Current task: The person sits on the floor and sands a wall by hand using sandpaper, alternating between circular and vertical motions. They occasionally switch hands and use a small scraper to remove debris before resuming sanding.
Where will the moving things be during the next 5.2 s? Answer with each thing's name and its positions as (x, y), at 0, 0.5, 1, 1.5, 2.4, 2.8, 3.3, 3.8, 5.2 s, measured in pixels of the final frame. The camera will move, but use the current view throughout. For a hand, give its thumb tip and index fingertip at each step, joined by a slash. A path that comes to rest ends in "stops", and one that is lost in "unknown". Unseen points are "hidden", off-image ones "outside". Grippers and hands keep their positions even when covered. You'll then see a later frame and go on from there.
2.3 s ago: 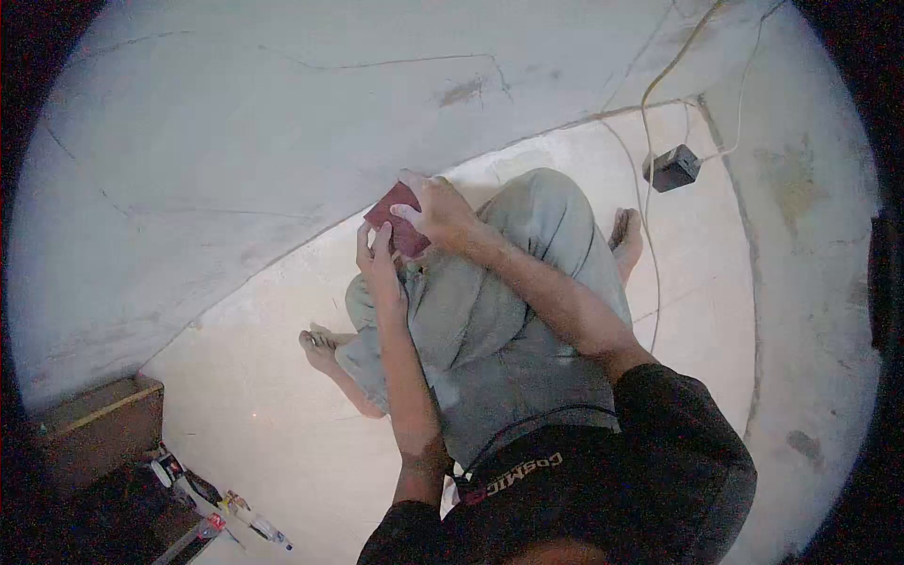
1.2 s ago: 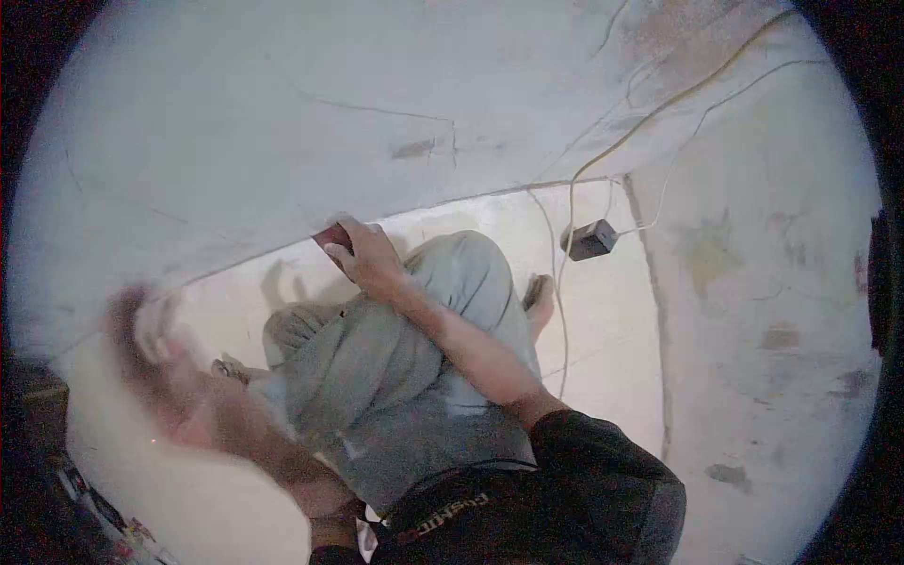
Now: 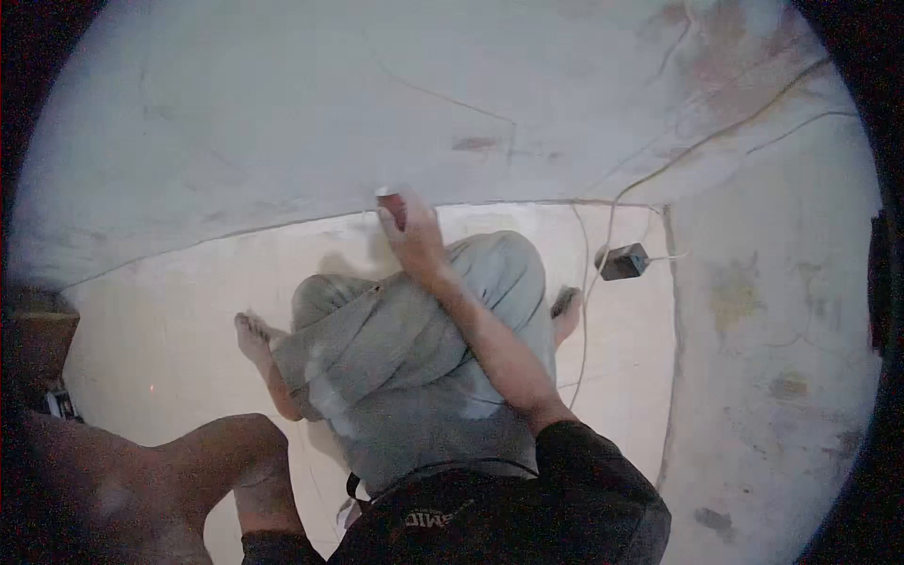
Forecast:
folded maroon sandpaper: (391, 208) (579, 138) (531, 127) (508, 132) (466, 135) stops
white cigarette: hidden (334, 209) hidden hidden hidden hidden hidden hidden (326, 229)
right hand: (385, 209)/(393, 194) (568, 121)/(567, 120) (505, 111)/(512, 104) (486, 120)/(493, 114) (443, 131)/(453, 116) (441, 131)/(450, 121) stops

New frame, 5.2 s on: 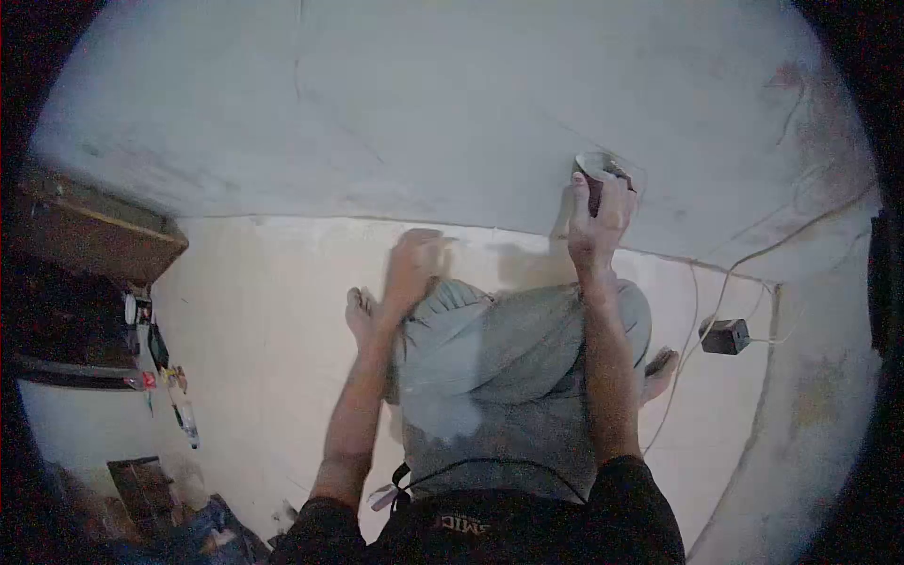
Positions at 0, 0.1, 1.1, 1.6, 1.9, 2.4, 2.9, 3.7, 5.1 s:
folded maroon sandpaper: (599, 181) (599, 179) (603, 179) (621, 181) (623, 178) (592, 180) (573, 186) (618, 194) (595, 196)
white cigarette: (451, 240) (478, 241) hidden hidden hidden hidden hidden hidden hidden
left hand: (430, 247)/(432, 232) (464, 250)/(467, 235) (489, 262)/(488, 254) (491, 265)/(490, 258) (484, 265)/(484, 256) (481, 267)/(479, 261) (478, 267)/(478, 262) (482, 270)/(482, 264) (152, 218)/(146, 191)
right hand: (580, 175)/(589, 169) (579, 176)/(588, 167) (583, 176)/(586, 167) (612, 174)/(620, 168) (610, 169)/(612, 161) (584, 174)/(588, 163) (558, 180)/(567, 171) (607, 181)/(610, 174) (581, 183)/(588, 173)

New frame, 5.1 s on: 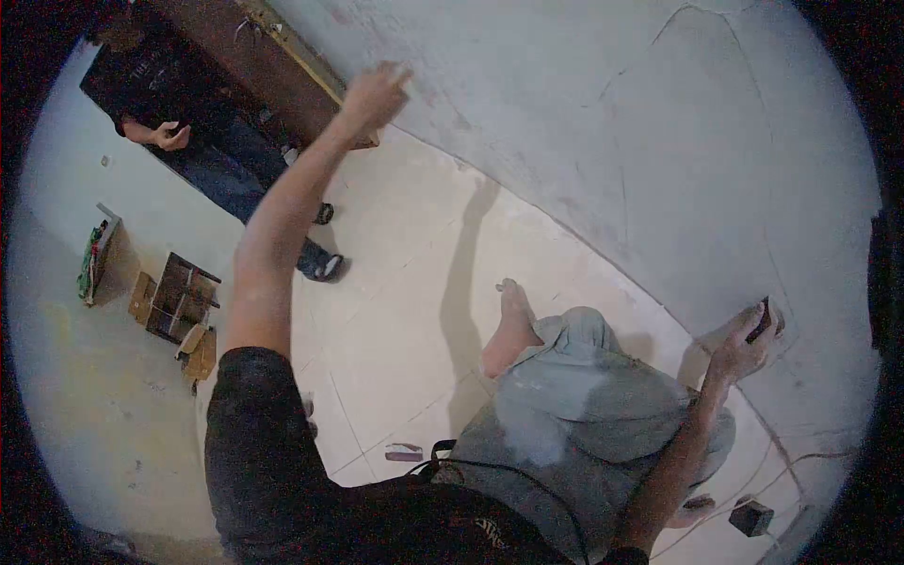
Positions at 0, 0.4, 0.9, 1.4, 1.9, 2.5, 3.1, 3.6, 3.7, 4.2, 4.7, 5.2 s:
folded maroon sandpaper: (761, 321) hidden hidden hidden (764, 314) (767, 322) (792, 347) (770, 333) (776, 341) (769, 331) (751, 321) (745, 316)
left hand: (403, 96)/(410, 72) (328, 86)/(330, 61) (278, 141)/(284, 118) (425, 144)/(418, 140) (652, 319)/(654, 315) (650, 338)/(652, 334) (651, 343)/(652, 336) (647, 337)/(649, 334) (645, 335)/(648, 330) (641, 331)/(645, 325) stops
right hand: (759, 304)/(766, 301) (760, 300)/(766, 295) (757, 303)/(765, 299) (759, 301)/(764, 294) (756, 310)/(762, 306) (759, 309)/(763, 303) (770, 322)/(776, 316) (758, 316)/(764, 312) (762, 316)/(765, 314) (753, 311)/(756, 311) (755, 307)/(755, 305) (745, 305)/(748, 304)

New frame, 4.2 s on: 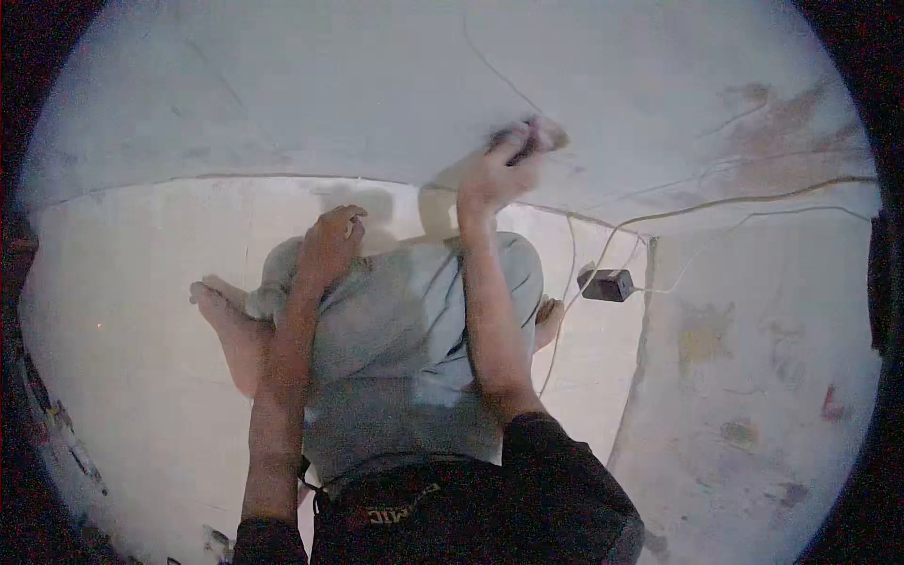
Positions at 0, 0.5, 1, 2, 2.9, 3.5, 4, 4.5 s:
folded maroon sandpaper: (525, 140) (494, 142) (482, 140) (521, 145) (529, 144) (489, 146) (493, 147) (472, 141)
right hand: (490, 129)/(494, 126) (493, 124)/(490, 122) (477, 128)/(479, 125) (512, 129)/(514, 124) (488, 123)/(500, 118) (501, 126)/(495, 129) (508, 128)/(502, 129) (473, 121)/(473, 121)

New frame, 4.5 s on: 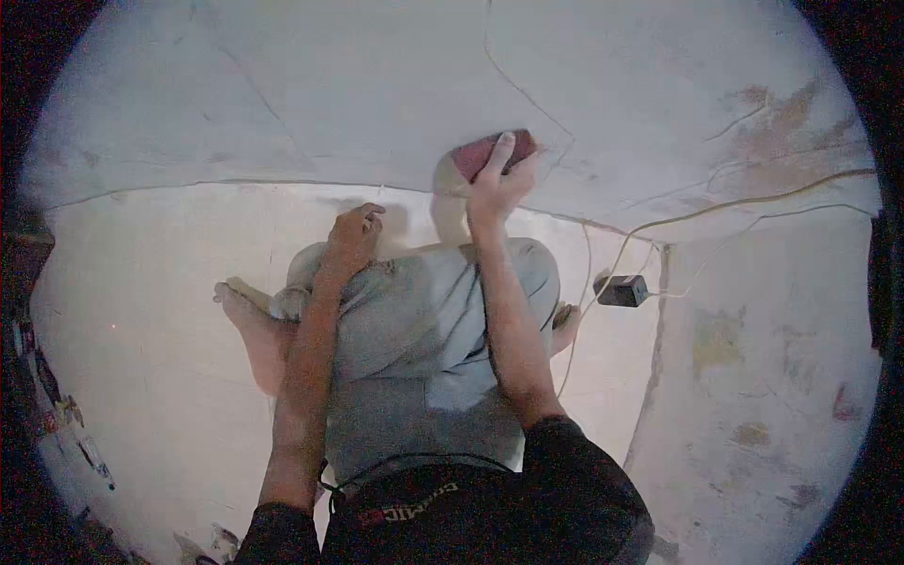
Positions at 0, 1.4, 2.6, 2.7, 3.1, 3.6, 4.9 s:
folded maroon sandpaper: (493, 153) hidden (430, 209) (423, 207) (419, 190) (423, 194) (423, 198)
white-backed sandpaper sheet: hidden (362, 183) (393, 189) (387, 188) (331, 154) (353, 129) (352, 127)
left hand: (379, 219)/(381, 207) (358, 199)/(348, 184) (407, 234)/(401, 189) (419, 235)/(420, 190) (363, 169)/(341, 130) (375, 134)/(358, 98) (379, 130)/(356, 92)
right hand: (494, 134)/(493, 134) (395, 210)/(402, 197) (422, 203)/(424, 200) (411, 200)/(413, 197) (412, 191)/(411, 186) (411, 186)/(417, 195) (415, 186)/(420, 185)

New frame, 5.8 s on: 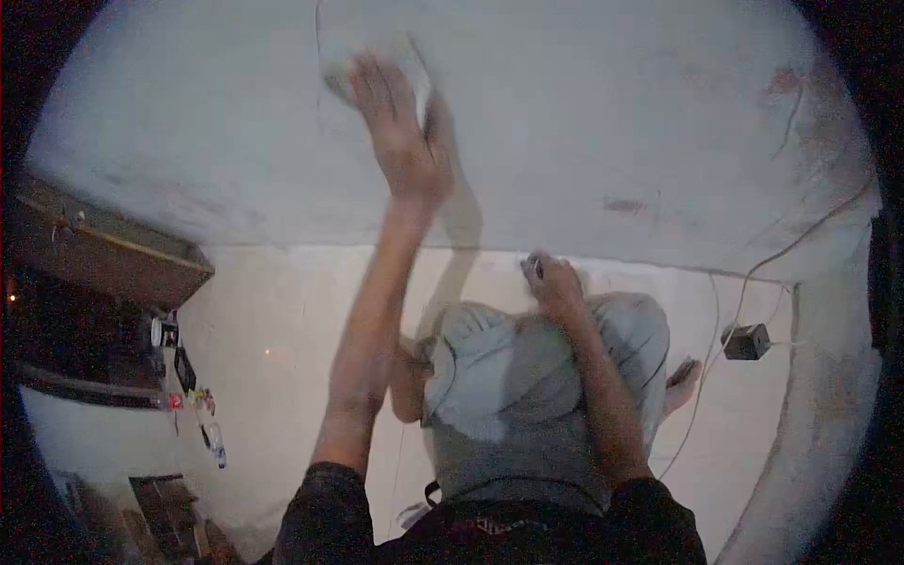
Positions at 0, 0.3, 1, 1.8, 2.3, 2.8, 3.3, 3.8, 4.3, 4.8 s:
folded maroon sandpaper: (534, 267) (541, 269) (543, 268) (541, 268) (541, 269) (555, 260) stops
white-backed sandpaper sheet: (384, 82) (433, 179) (449, 209) (417, 163) (462, 217) (406, 137) (361, 77) (443, 179) (471, 211) (450, 150)
left hand: (436, 113)/(400, 70) (464, 184)/(435, 153) (475, 209)/(444, 179) (451, 169)/(415, 135) (485, 218)/(461, 188) (449, 153)/(409, 113) (426, 112)/(361, 61) (461, 184)/(430, 146) (496, 213)/(470, 179) (484, 164)/(451, 126)
right hand: (525, 260)/(534, 261) (531, 262)/(540, 262) (532, 263)/(543, 257) (530, 260)/(539, 257) (533, 260)/(542, 260) (541, 257)/(552, 249) (530, 257)/(544, 246) (544, 264)/(554, 253) (542, 255)/(556, 245) (542, 254)/(556, 247)

